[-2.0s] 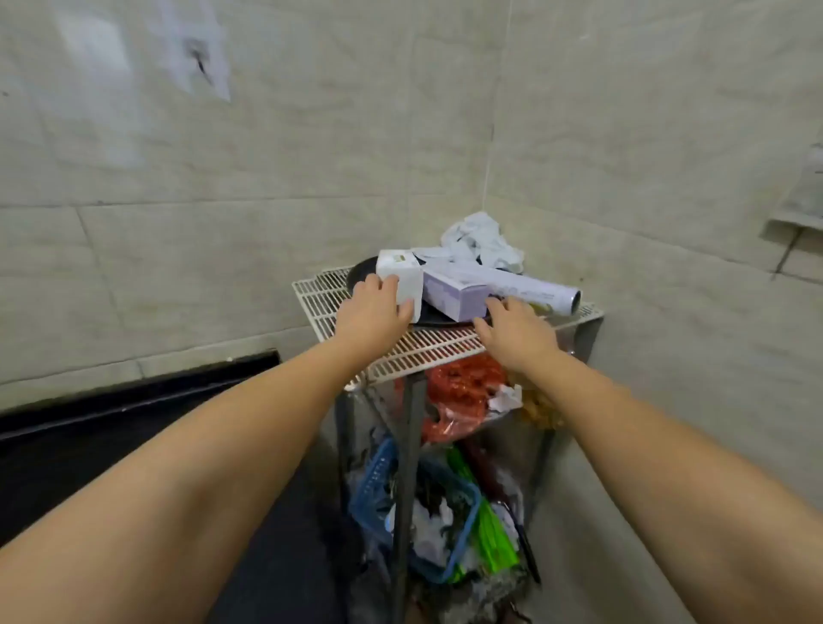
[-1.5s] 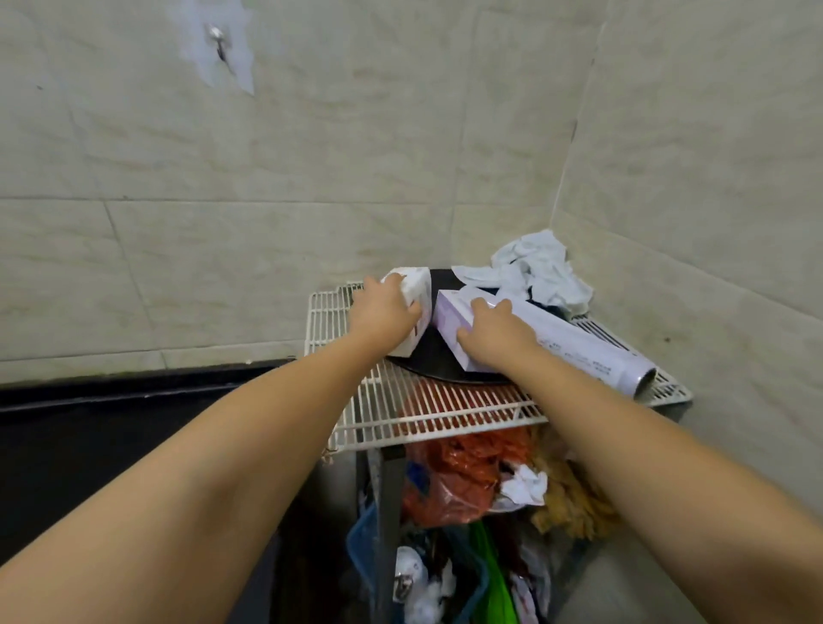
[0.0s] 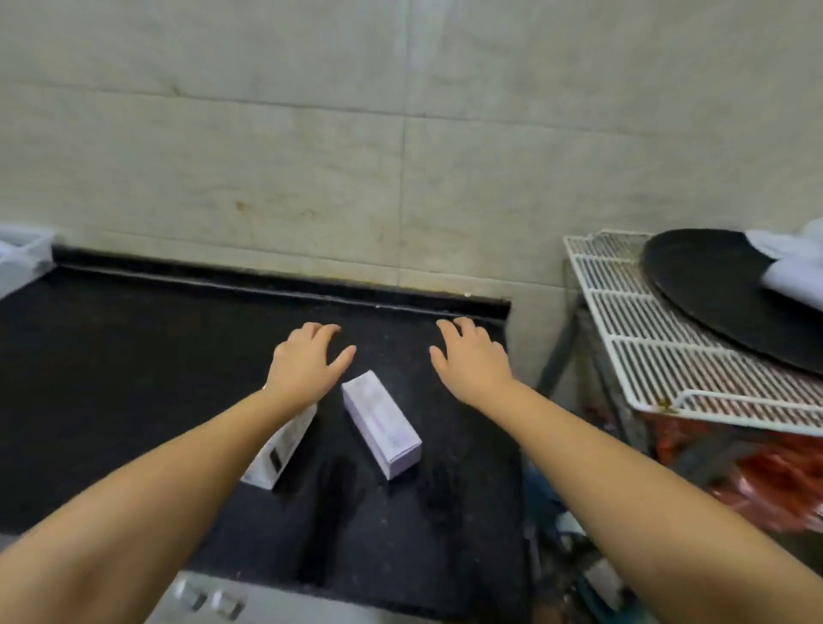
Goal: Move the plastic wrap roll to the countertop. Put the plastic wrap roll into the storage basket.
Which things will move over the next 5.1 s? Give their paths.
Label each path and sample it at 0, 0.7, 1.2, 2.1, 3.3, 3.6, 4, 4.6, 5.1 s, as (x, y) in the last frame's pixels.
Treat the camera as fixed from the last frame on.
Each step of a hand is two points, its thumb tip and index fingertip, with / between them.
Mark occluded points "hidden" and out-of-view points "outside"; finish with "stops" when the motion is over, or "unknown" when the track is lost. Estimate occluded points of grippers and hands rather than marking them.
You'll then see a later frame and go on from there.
purple cardboard box: (381, 423) (381, 423) (381, 423) (381, 423) (173, 409) outside outside outside outside
thick plastic wrap roll: (795, 280) outside outside (496, 253) (306, 355) (76, 409) outside outside outside
printed paper wrapper: hidden outside outside (501, 259) (309, 360) (63, 420) outside outside outside
left hand: (351, 344)/(336, 324) (798, 342)/(772, 332) (790, 338)/(772, 329) (410, 333)/(406, 338) (184, 403)/(120, 363) outside outside outside outside
right hand: (434, 344)/(443, 317) outside outside (445, 243)/(463, 235) (266, 353)/(303, 331) (36, 409)/(100, 372) outside outside outside/(34, 336)

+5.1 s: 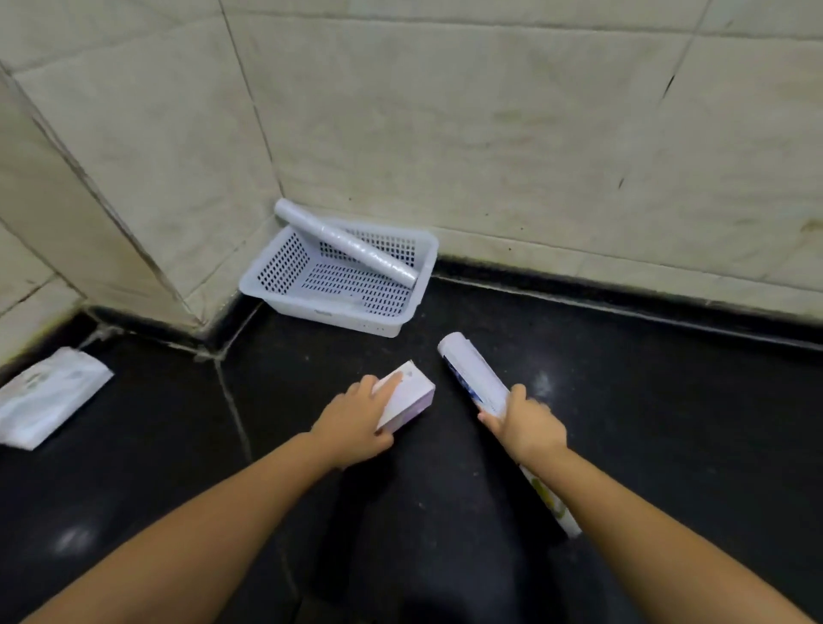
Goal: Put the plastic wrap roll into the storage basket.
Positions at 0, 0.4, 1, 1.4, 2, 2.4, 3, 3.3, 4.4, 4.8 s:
purple cardboard box: (396, 401) (388, 404) (433, 351) (425, 340) (464, 312) (462, 329) (457, 310) (472, 307) (422, 331) (378, 373)
thick plastic wrap roll: (504, 425) (509, 435) (512, 441) stops
printed paper wrapper: (507, 431) (512, 439) (524, 447) stops
small clear plastic roll with blue strip: hidden hidden hidden hidden hidden hidden (479, 295) (488, 299) (502, 344) (497, 368)
left hand: (392, 427)/(398, 367) (407, 413)/(391, 371) (479, 367)/(471, 313) (486, 365)/(487, 312) (477, 339)/(479, 275) (481, 358)/(485, 286) (481, 338)/(468, 269) (482, 339)/(472, 272) (476, 356)/(483, 300) (441, 385)/(422, 341)
right hand: (480, 410)/(513, 404) (478, 420)/(513, 407) (462, 347)/(482, 306) (483, 340)/(482, 307) (528, 312)/(547, 259) (482, 326)/(476, 282) (510, 308)/(502, 295) (534, 337)/(508, 344) (511, 352)/(504, 343) (520, 362)/(512, 366)

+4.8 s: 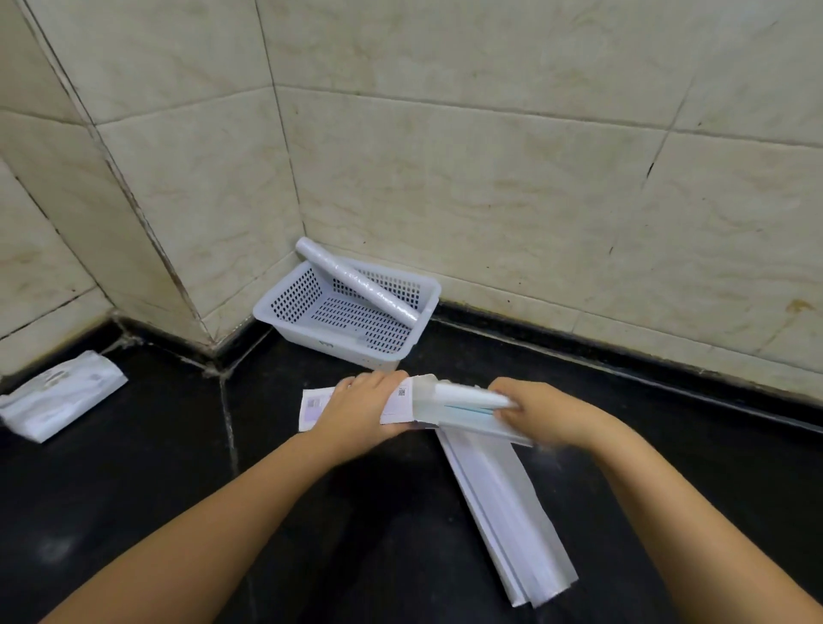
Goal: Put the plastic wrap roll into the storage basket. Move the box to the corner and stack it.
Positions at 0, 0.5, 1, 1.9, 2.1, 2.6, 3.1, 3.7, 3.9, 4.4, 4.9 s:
purple cardboard box: (364, 404) (344, 449) stops
thick plastic wrap roll: (502, 508) (502, 508) (502, 508) (491, 499) (493, 496) (503, 395) (360, 267) (350, 295) (343, 288) stops
printed paper wrapper: (512, 517) (512, 517) (512, 517) (506, 519) (497, 535) (418, 436) (439, 459) stops
small clear plastic roll with blue strip: (473, 410) (403, 330) (322, 318) (332, 324) stops
left hand: (422, 423)/(410, 379) (357, 357)/(359, 340) (321, 375)/(332, 335) (425, 420)/(441, 402) (434, 428)/(436, 427) (350, 412)/(350, 410) (337, 346)/(330, 342) (340, 346)/(332, 347) (347, 334)/(344, 335) (610, 374)/(596, 373) outside
right hand: (498, 407)/(491, 411) (432, 336)/(417, 330) (352, 334)/(333, 305) (470, 472)/(486, 440) (476, 485)/(493, 448) (482, 397)/(495, 365) (359, 278)/(361, 247) (347, 301)/(352, 276) (379, 289)/(390, 263) (683, 427)/(707, 403) outside

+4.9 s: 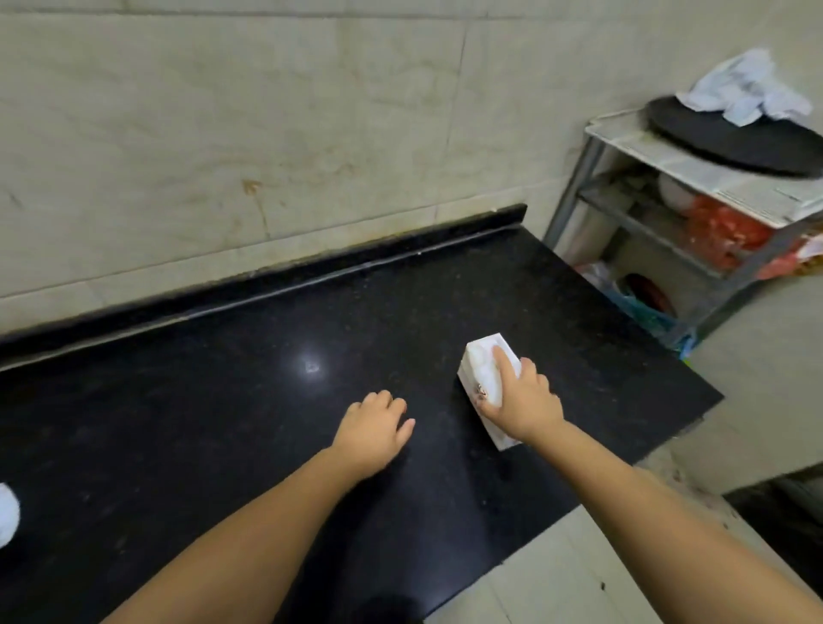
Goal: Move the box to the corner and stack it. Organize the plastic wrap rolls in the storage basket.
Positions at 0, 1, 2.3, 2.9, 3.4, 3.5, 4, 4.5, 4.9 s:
white tissue box: (492, 386) outside outside outside stops
left hand: (412, 416)/(402, 407) outside unknown
right hand: (477, 394)/(498, 348) outside outside outside outside outside outside outside outside

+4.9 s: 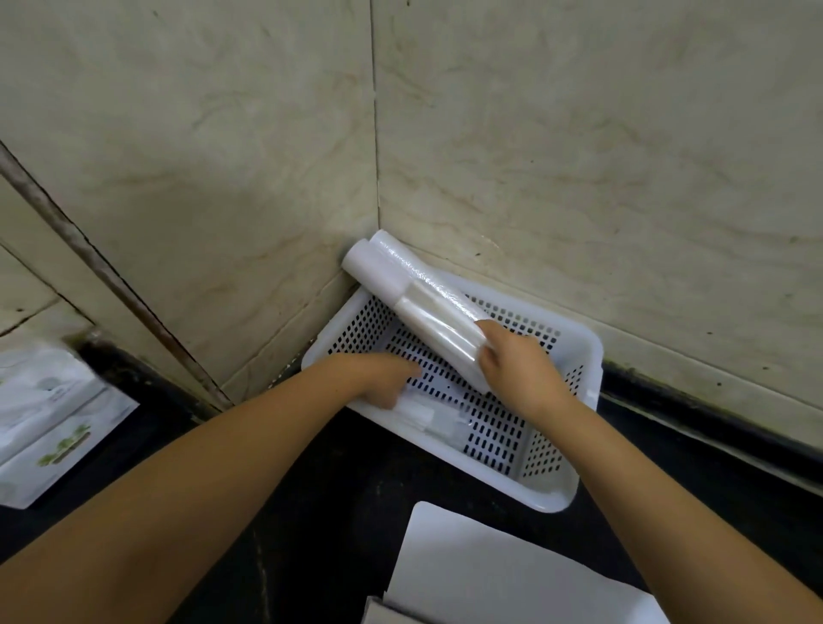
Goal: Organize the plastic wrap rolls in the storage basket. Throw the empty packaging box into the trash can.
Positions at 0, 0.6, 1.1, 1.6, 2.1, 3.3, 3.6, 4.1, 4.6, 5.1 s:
purple cardboard box: (386, 614) (386, 614) (386, 614) (386, 614) (386, 614) (386, 614) (386, 614) (386, 614) outside outside
thick plastic wrap roll: (405, 289) (405, 289) (405, 289) (405, 289) (405, 289) (500, 225) (456, 287) (454, 304) (465, 317) (465, 317)
printed paper wrapper: (508, 573) (508, 573) (508, 573) (508, 573) (508, 573) (508, 573) (508, 573) (508, 573) (529, 592) outside
small clear plastic roll with blue strip: (445, 335) (433, 343) (410, 349) (421, 408) (424, 397) (433, 409) stops
thin shiny plastic wrap roll: (437, 283) (437, 283) (437, 283) (437, 283) (437, 283) (458, 314) (442, 331) (447, 341) stops
left hand: (389, 394)/(417, 378) (395, 408)/(388, 393) (386, 408)/(379, 411) (388, 381)/(394, 376) (385, 376)/(413, 359) (441, 339)/(470, 292) (419, 361)/(447, 319) (422, 372)/(458, 333) outside/(495, 623) outside
right hand: (487, 343)/(470, 321) (475, 353)/(461, 327) (450, 360)/(432, 333) (447, 419)/(424, 422) (451, 381)/(432, 381) (521, 300)/(532, 270) (475, 327)/(480, 286) (514, 331)/(507, 292) (549, 593)/(564, 521) outside

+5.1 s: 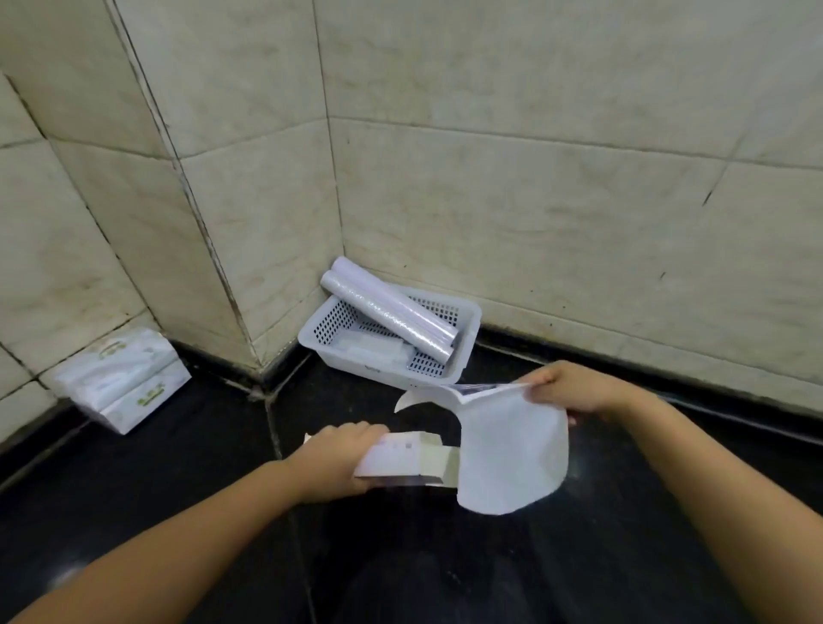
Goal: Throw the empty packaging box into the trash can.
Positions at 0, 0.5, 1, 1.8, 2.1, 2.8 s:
purple cardboard box: (386, 459) (538, 471) hidden hidden hidden hidden
printed paper wrapper: (502, 437) outside hidden hidden hidden hidden
left hand: (388, 480)/(391, 438) (562, 493)/(544, 425) unknown
right hand: (535, 398)/(506, 406) outside unknown

